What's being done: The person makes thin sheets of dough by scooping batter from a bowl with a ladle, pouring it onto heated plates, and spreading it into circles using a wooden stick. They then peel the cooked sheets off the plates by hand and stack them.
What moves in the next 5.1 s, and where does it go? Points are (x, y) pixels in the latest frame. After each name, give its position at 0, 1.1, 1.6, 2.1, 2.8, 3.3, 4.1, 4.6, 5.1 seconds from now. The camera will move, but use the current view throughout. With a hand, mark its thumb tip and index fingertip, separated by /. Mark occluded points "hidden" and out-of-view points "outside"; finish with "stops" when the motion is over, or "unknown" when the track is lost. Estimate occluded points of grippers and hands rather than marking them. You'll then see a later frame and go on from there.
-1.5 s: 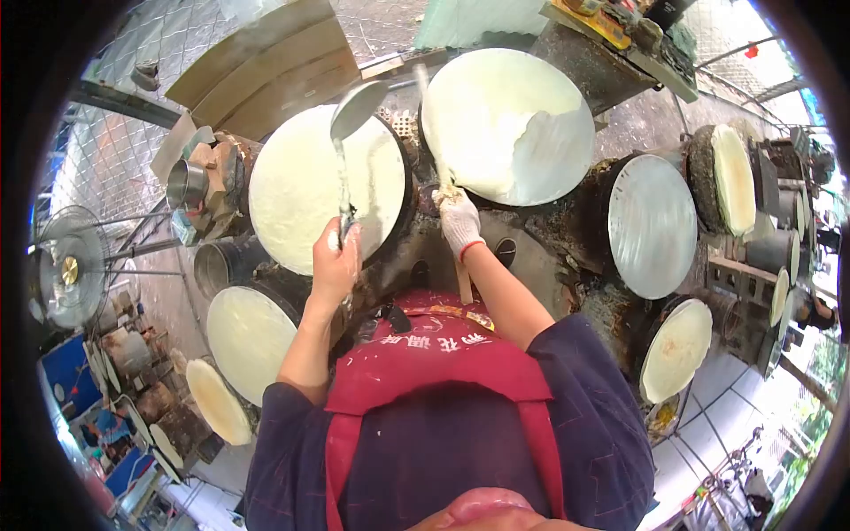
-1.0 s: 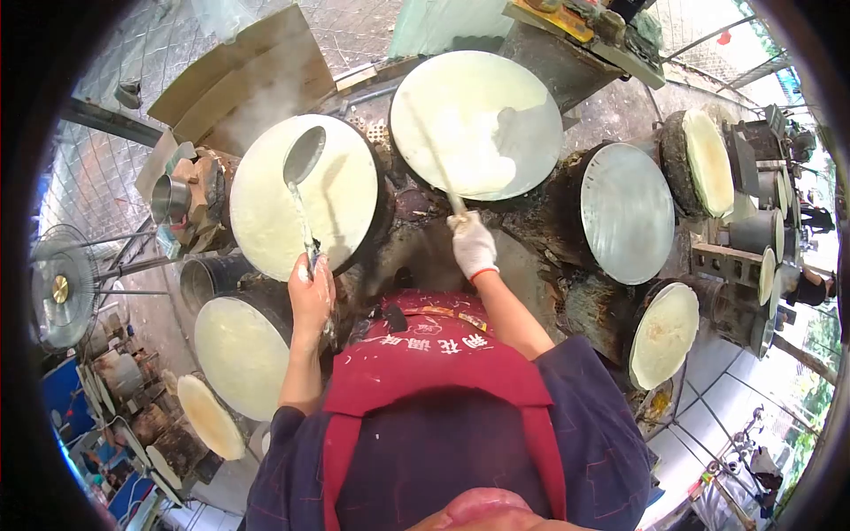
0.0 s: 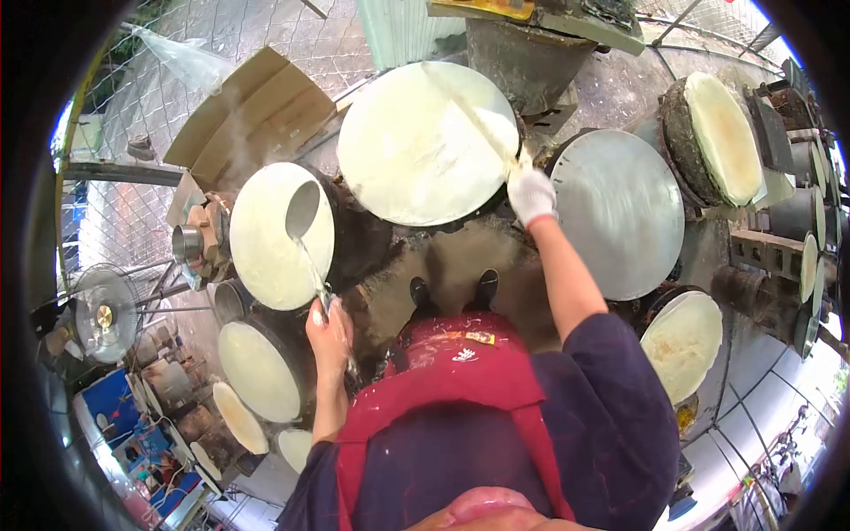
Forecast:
metal ladle: (311, 263) (426, 133) (391, 188) (518, 170) (655, 152) (565, 167) (548, 225) (521, 230) (562, 203)
flat wooden spreading stick: (489, 135) (511, 195) (420, 215) (580, 223) (660, 260) (658, 243) (663, 239) (665, 208) (647, 226)
left hand: (337, 298)/(339, 308) (432, 143)/(427, 149) (393, 182)/(398, 187) (502, 186)/(504, 208) (648, 191)/(641, 184) (552, 205)/(549, 211) (550, 261)/(547, 272) (524, 256)/(522, 266) (548, 238)/(537, 232)
right hand: (512, 169)/(525, 161) (513, 241)/(516, 227) (426, 253)/(426, 249) (564, 288)/(566, 275) (643, 289)/(634, 283) (651, 282)/(649, 278) (672, 274)/(667, 266) (678, 246)/(671, 238) (669, 263)/(661, 257)

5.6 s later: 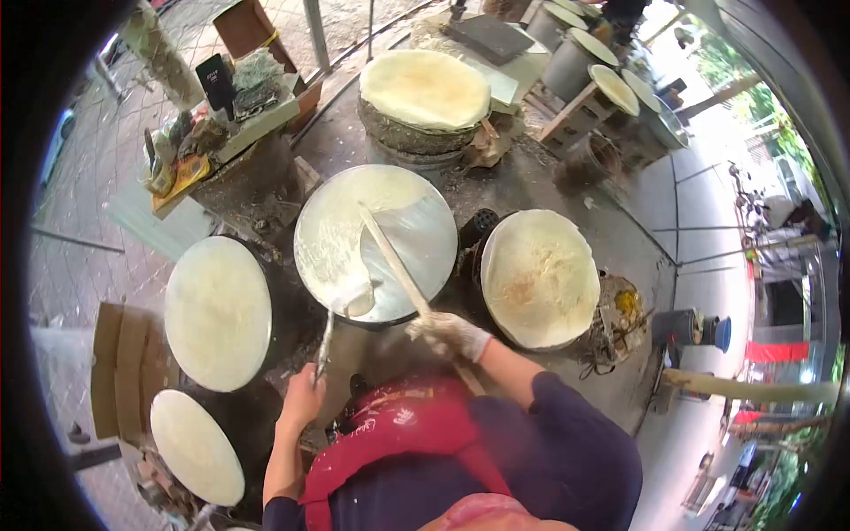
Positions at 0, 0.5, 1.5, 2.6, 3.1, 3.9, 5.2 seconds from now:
metal ladle: (328, 332) (230, 373) (312, 361) (305, 355) (317, 361) (358, 299) (410, 374)
flat wooden spreading stick: (405, 281) (378, 301) (421, 299) (468, 269) (436, 274) (410, 312) (633, 283)
left hand: (322, 379)/(317, 377) (249, 400)/(251, 404) (334, 386)/(338, 394) (331, 381)/(332, 393) (342, 383)/(343, 394) (369, 308)/(369, 312) (383, 406)/(415, 398)
right hand: (424, 325)/(417, 330) (377, 335)/(370, 340) (448, 327)/(453, 311) (475, 288)/(468, 294) (463, 299)/(456, 304) (429, 346)/(421, 344) (614, 314)/(626, 308)

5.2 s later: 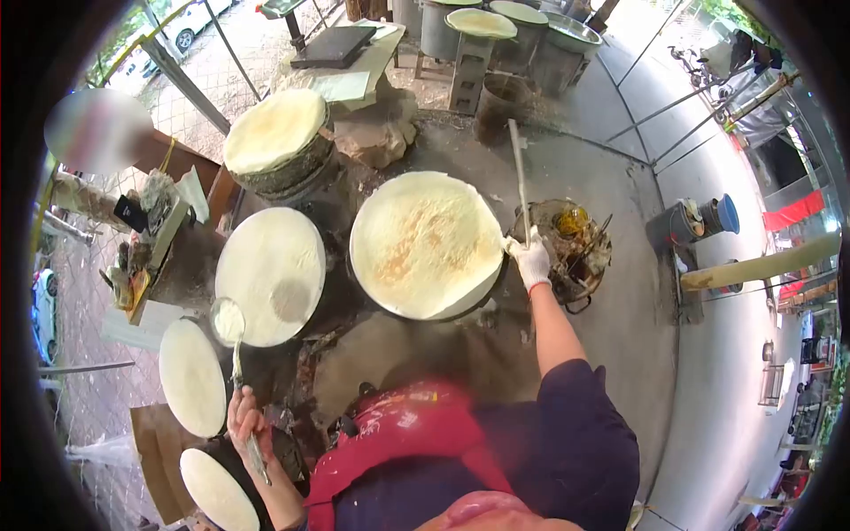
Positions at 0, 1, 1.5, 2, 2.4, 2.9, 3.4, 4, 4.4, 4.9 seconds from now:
metal ladle: (238, 372) (201, 396) (228, 456) (274, 500) outside outside outside outside outside outside
flat wooden spreading stick: (522, 199) (351, 73) (212, 137) (212, 187) (217, 324) outside outside outside outside (490, 443)
browned round dough sheet: (426, 244) (401, 173) (272, 84) (269, 130) stops
left hand: (229, 399)/(242, 389) (204, 419)/(209, 412) (241, 481)/(239, 463) (295, 523)/(286, 507) outside outside outside outside outside outside
right hand: (511, 244)/(532, 231) (385, 102)/(383, 94) (238, 120)/(233, 115) (239, 162)/(237, 159) (264, 316)/(245, 311) outside outside (577, 522)/(565, 523) (521, 527)/(500, 526) (544, 443)/(530, 432)

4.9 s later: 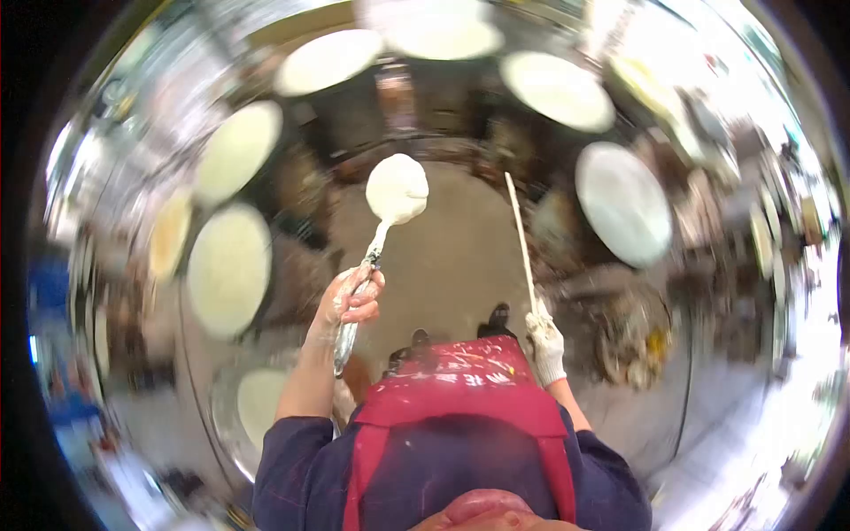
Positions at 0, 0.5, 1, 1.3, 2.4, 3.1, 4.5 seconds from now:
metal ladle: (376, 247) (674, 208) (648, 176) (638, 131) (604, 127) (576, 134) (561, 101)
flat wooden spreading stick: (525, 259) (671, 282) (656, 243) (658, 238) (670, 218) (646, 209) (588, 170)
left hand: (361, 265)/(379, 283) (673, 210)/(667, 222) (641, 186)/(635, 184) (625, 144)/(622, 144) (599, 143)/(597, 147) (574, 150)/(572, 153) (548, 117)/(548, 120)
right hand: (533, 321)/(535, 306) (655, 314)/(657, 312) (644, 252)/(641, 256) (643, 244)/(645, 250) (674, 237)/(670, 233) (663, 239)/(657, 237) (576, 180)/(572, 179)

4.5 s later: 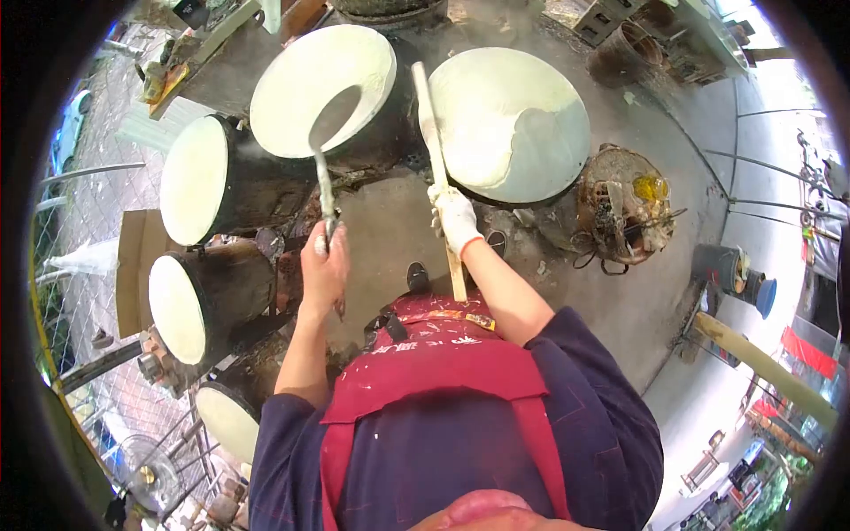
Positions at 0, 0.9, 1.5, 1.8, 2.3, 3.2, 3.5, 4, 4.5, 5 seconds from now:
metal ladle: (325, 186) (412, 255) (458, 235) (454, 242) (513, 161) (544, 169) (522, 166) (210, 382) (230, 470) (221, 470)
flat wooden spreading stick: (437, 166) (541, 212) (573, 139) (576, 106) (613, 168) (553, 205) (564, 190) (491, 193) (223, 311) (209, 291)
left hand: (341, 231)/(344, 234) (433, 287)/(437, 293) (478, 270)/(480, 279) (476, 282)/(477, 281) (521, 194)/(520, 202) (548, 164)/(548, 170) (489, 196)/(523, 208) (224, 397)/(229, 392) (241, 478)/(241, 470) (237, 481)/(225, 472)
right hand: (439, 195)/(433, 197) (558, 226)/(563, 229) (596, 168)/(599, 158) (579, 113)/(578, 108) (622, 200)/(614, 193) (560, 222)/(551, 220) (578, 215)/(574, 202) (503, 243)/(505, 225) (243, 302)/(235, 292) (217, 270)/(213, 259)

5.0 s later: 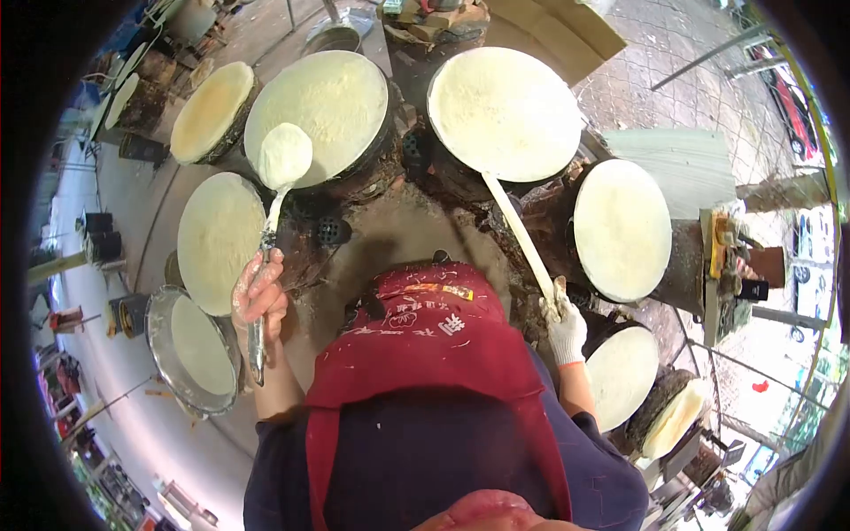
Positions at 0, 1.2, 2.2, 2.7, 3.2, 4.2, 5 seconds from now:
metal ladle: (271, 223) (200, 278) (185, 441) (191, 457) (180, 444) (167, 417) (142, 371)
flat wooden spreading stick: (527, 250) (407, 79) (144, 246) (203, 318) (203, 330) (117, 257) (234, 80)
pale round dough sheet: (505, 113) (504, 106) (175, 175) (200, 265) (190, 276) (148, 228) (201, 118)
pale round dough sheet: (219, 242) (219, 242) (219, 242) hidden hidden (163, 219) hidden
left hand: (253, 260)/(273, 254) (201, 313)/(211, 295) (193, 453)/(193, 445) (200, 469)/(197, 462) (189, 459)/(188, 448) (174, 432)/(173, 420) (148, 391)/(144, 377)
right hand: (548, 305)/(558, 297) (432, 108)/(451, 89) (172, 226)/(161, 219) (218, 298)/(208, 292) (221, 324)/(200, 297) (121, 228)/(117, 220) (225, 95)/(231, 90)

